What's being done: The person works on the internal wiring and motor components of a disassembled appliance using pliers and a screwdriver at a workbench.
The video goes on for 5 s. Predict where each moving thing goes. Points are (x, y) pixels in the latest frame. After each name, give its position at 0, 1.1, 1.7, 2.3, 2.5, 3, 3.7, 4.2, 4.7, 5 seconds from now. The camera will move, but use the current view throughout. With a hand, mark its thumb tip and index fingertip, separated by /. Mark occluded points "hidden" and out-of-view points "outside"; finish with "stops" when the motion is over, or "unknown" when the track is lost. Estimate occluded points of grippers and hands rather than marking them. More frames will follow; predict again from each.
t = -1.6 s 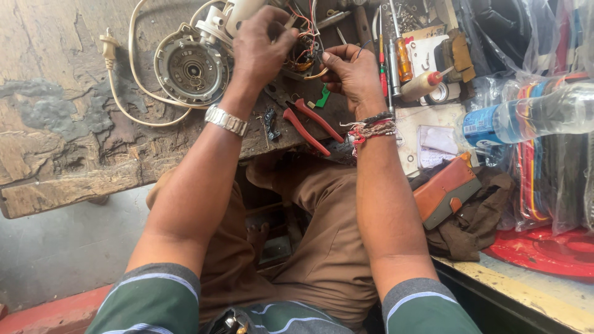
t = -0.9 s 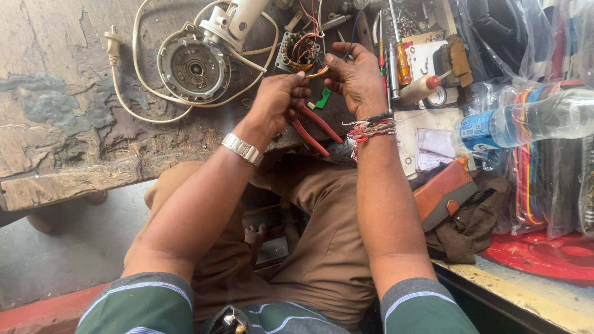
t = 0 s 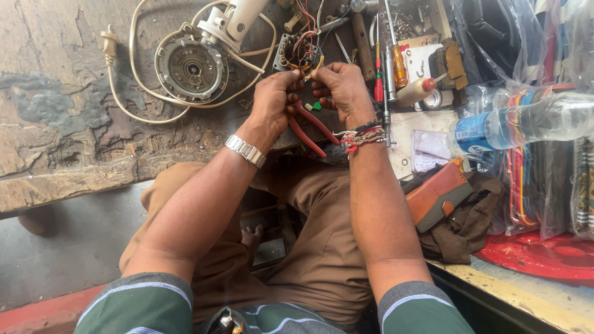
motor stator with wires: (299, 54) (297, 54) (297, 54) (310, 49) (311, 49) (310, 48) (310, 57) (310, 55) (302, 53) (301, 52)
left hand: (295, 71)/(299, 76) (303, 80)/(304, 81) (303, 77)/(305, 78) (307, 55)/(305, 57) (306, 53)/(309, 58) (309, 54)/(305, 58) (314, 46)/(310, 59) (306, 45)/(304, 54) (296, 51)/(293, 50) (297, 53)/(295, 53)
right hand: (316, 71)/(317, 77) (315, 65)/(317, 70) (313, 63)/(313, 69) (306, 68)/(308, 70) (306, 67)/(305, 68) (315, 51)/(316, 52) (319, 50)/(317, 52) (319, 59)/(317, 63) (325, 46)/(319, 49) (305, 49)/(303, 62)

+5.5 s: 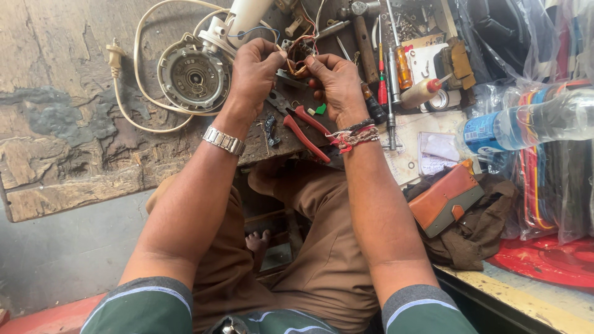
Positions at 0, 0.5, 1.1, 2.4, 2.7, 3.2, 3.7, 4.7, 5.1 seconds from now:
left hand: (284, 51)/(284, 55) (286, 51)/(284, 53) (288, 51)/(286, 53) (307, 77)/(311, 80) (309, 81)/(308, 81) (306, 81)/(308, 79) (304, 81)/(307, 81) (309, 81)/(307, 81) (308, 78)/(308, 80)
right hand: (308, 59)/(308, 64) (306, 57)/(305, 60) (289, 71)/(303, 66) (317, 67)/(313, 65) (314, 65)/(317, 68) (315, 63)/(318, 69) (324, 56)/(324, 66) (323, 52)/(325, 65) (327, 52)/(326, 65)

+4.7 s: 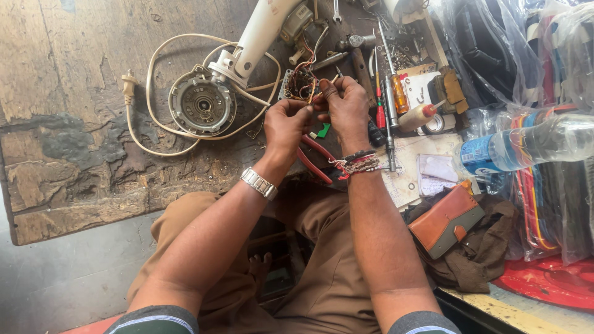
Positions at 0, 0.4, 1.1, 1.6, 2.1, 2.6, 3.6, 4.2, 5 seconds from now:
left hand: (310, 106)/(307, 106) (308, 103)/(309, 105) (301, 103)/(303, 105) (301, 100)/(300, 105) (299, 101)/(299, 107) (295, 102)/(297, 107) (303, 104)/(302, 108) (299, 101)/(299, 107) (299, 99)/(297, 105)
right hand: (322, 80)/(324, 92) (326, 80)/(325, 91) (315, 97)/(314, 102) (311, 98)/(311, 103) (309, 100)/(311, 105) (309, 99)/(310, 103) (309, 99)/(311, 102) (308, 94)/(309, 99) (306, 100)/(310, 97)

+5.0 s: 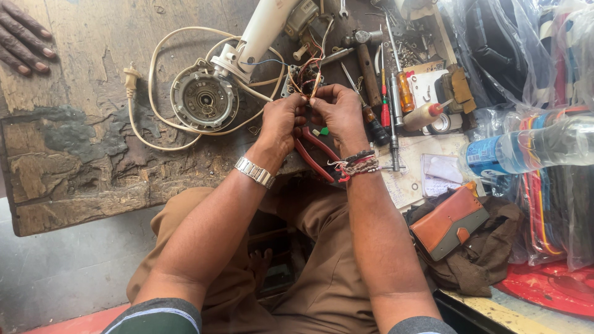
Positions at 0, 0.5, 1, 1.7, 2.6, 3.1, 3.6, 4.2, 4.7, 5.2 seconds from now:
left hand: (304, 97)/(302, 103) (303, 97)/(301, 104) (294, 88)/(291, 90) (299, 99)/(303, 85) (309, 99)/(308, 92) (311, 99)/(309, 91) (309, 96)/(309, 90) (310, 96)/(308, 91) (308, 93)/(304, 90) (286, 71)/(284, 74)
right hand: (311, 99)/(315, 96) (311, 100)/(314, 95) (314, 98)/(318, 94) (318, 97)/(328, 88) (321, 94)/(331, 85) (319, 94)/(330, 85) (320, 94)/(329, 84) (318, 93)/(329, 86) (315, 95)/(326, 87) (336, 93)/(345, 83)

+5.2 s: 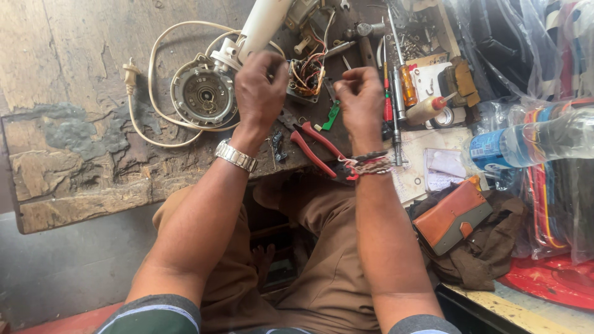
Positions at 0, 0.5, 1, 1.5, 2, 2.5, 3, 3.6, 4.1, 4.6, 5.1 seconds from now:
red-handled pliers: (307, 140) (307, 140) (307, 140) (307, 140) (307, 140) (307, 140) (307, 140) (306, 138) (320, 138) (398, 92) (346, 110)
left hand: (284, 62)/(282, 66) (242, 45)/(246, 52) (255, 85)/(256, 86) (279, 90)/(287, 96) (315, 95)/(313, 99) (310, 91)/(309, 94) (306, 92)/(300, 92) (304, 84)/(284, 79) (318, 82)/(308, 73) (314, 76)/(308, 73) (308, 73)/(306, 65)
right hand: (336, 84)/(345, 74) (350, 70)/(360, 66) (376, 72)/(388, 68) (358, 74)/(367, 68) (322, 60)/(328, 67) (318, 74)/(318, 80) (317, 69)/(316, 79) (309, 165)/(323, 132) (326, 164)/(335, 140) (387, 133)/(399, 122) (345, 131)/(340, 128)

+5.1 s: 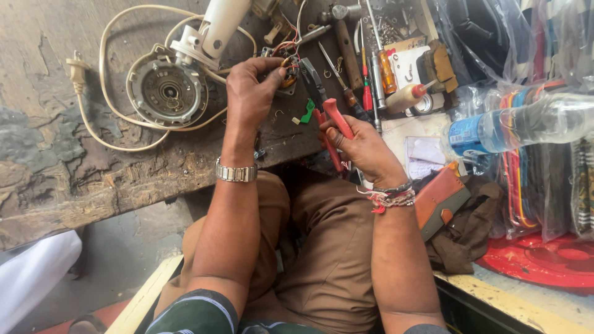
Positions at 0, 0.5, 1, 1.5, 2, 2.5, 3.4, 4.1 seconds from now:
red-handled pliers: (327, 109) (321, 111) (317, 110) (320, 108) (313, 110) (311, 114) (303, 141) (302, 142)
left hand: (283, 70)/(280, 61) (288, 80)/(281, 53) (285, 79)/(279, 51) (277, 83)/(282, 96) (273, 83)/(278, 90) (272, 81)/(276, 89) (282, 88)/(283, 91) (284, 88)/(286, 93)
right hand: (328, 131)/(321, 127) (321, 135)/(316, 126) (314, 132)/(318, 136) (317, 126)/(317, 131) (312, 133)/(312, 132) (309, 137)/(318, 139) (311, 144)/(310, 128) (291, 71)/(294, 88)

